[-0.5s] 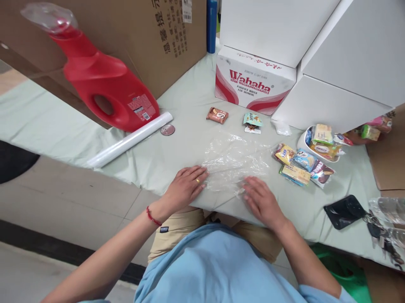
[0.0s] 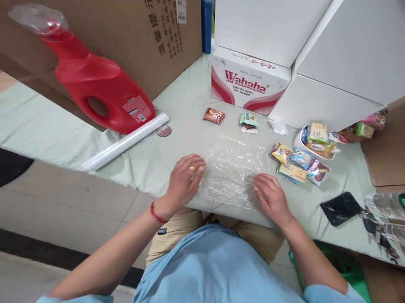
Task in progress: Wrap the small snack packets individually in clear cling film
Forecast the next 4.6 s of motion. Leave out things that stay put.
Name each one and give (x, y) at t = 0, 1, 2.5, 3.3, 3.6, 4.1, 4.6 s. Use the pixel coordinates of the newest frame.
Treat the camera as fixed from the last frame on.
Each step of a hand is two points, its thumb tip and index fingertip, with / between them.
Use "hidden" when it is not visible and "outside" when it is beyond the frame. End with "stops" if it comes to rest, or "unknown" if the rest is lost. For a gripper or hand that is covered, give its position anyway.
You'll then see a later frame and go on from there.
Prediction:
mint green snack packet: (249, 120) (256, 118) (235, 167) stops
reddish-brown snack packet: (214, 116) (214, 116) (214, 116) (214, 116) (213, 115) (228, 116) (240, 130)
left hand: (202, 169)/(208, 165) (214, 167)/(216, 153) stops
right hand: (256, 191)/(249, 184) (255, 118)/(253, 115) (238, 150)/(236, 144) (253, 132)/(251, 125) (224, 126)/(224, 113) (234, 117)/(234, 118) (250, 180)/(246, 170)

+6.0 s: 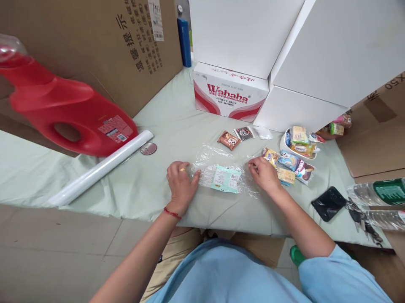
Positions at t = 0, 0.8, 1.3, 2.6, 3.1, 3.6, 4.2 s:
clear cling film sheet: (223, 171) (227, 174) (228, 177) (219, 176) (217, 177) (242, 179) (283, 162)
mint green snack packet: (227, 178) (226, 174) (227, 178) (219, 177) (217, 177) (242, 179) (283, 162)
left hand: (196, 169)/(192, 165) (215, 188)/(223, 184) (211, 174)/(201, 169) (230, 197)/(235, 192) (208, 200)/(214, 195) (207, 197)/(211, 195) (210, 197)/(215, 196)
right hand: (250, 165)/(247, 165) (227, 185)/(220, 180) (227, 194)/(217, 186) (221, 174)/(223, 175) (209, 181)/(219, 174) (251, 182)/(243, 175) (291, 158)/(286, 157)

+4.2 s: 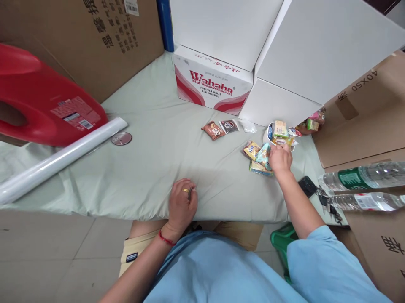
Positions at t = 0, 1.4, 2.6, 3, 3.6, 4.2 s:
snack bag with green clip: (313, 123) (311, 121) (314, 142) stops
pink wafer packet: hidden (318, 115) (319, 141) (312, 141) (277, 132) (249, 139)
left hand: (191, 189)/(197, 188) (200, 187)/(203, 187) (200, 188)/(203, 188) (199, 190)/(202, 189) (198, 190)/(202, 189) (199, 177)/(201, 177)
right hand: (272, 151)/(268, 150) (299, 117)/(300, 117) (327, 157)/(326, 159) (307, 142)/(315, 140) (282, 131)/(280, 124) (277, 126)/(271, 125)

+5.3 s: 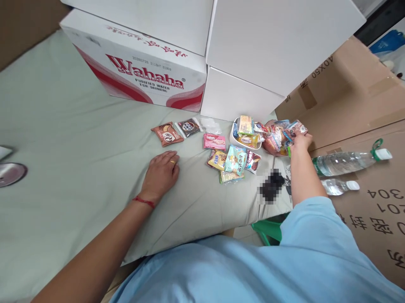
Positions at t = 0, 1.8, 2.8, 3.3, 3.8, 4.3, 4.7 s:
reddish-brown snack packet: (167, 134) (167, 134) (167, 134) (167, 134) (167, 134) (167, 134) (180, 145)
snack bag with green clip: (282, 137) (278, 137) (278, 136) (276, 119) (276, 116) (277, 113) (277, 113)
brown and white wafer packet: (297, 129) (243, 155) stops
left hand: (177, 164)/(180, 158) (176, 165)/(181, 158) (175, 165)/(180, 159) (175, 165)/(178, 159) (175, 164)/(179, 159) (166, 156)/(172, 152) (177, 154)/(180, 138)
right hand: (296, 124)/(301, 126) (292, 128)/(293, 127) (285, 145)/(283, 152) (276, 123)/(275, 128) unknown

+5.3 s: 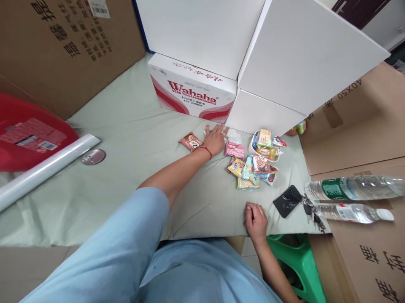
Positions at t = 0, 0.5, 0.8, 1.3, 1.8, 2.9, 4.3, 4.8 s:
dark brown snack packet: (216, 133) (190, 127) stops
white bowl of snacks: (266, 146) (266, 146) (266, 146) (266, 146) (269, 147) (295, 144) stops
clear cling film piece: (234, 135) (234, 135) (222, 133) (180, 196) (180, 200) (181, 197) (176, 198) (184, 189)
left hand: (223, 139)/(227, 129) (221, 136)/(225, 123) (216, 133)/(218, 133) (179, 198)/(173, 207) (176, 204)/(176, 208) (179, 200)/(178, 203) (179, 199)/(180, 201) (165, 190)/(168, 196)
right hand: (249, 208)/(245, 206) (249, 208)/(245, 207) (249, 207)/(245, 206) (267, 191)/(264, 187) (275, 165)/(277, 168) unknown

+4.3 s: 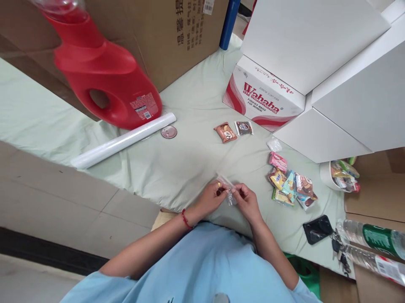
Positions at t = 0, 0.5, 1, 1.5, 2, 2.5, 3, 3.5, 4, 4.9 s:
clear cling film piece: (228, 189) (236, 183) (239, 186) (236, 179) (257, 175) (261, 190) (257, 187) (254, 187) (252, 197) (233, 181)
left hand: (228, 191)/(228, 192) (224, 179)/(220, 185) (233, 187)/(232, 192) (211, 167)/(207, 168) (253, 204)/(259, 184) (255, 182)/(247, 190) (248, 180)/(246, 188) (257, 203)/(251, 201) (253, 196)/(246, 196) (206, 173)/(202, 174)
right hand: (233, 189)/(233, 190) (249, 186)/(249, 190) (247, 189)/(244, 187) (267, 189)/(266, 190) (272, 192)/(270, 192) (283, 196)/(278, 189) (251, 202)/(252, 199) (251, 199)/(251, 200) (261, 195)/(257, 199) (268, 191)/(265, 194)

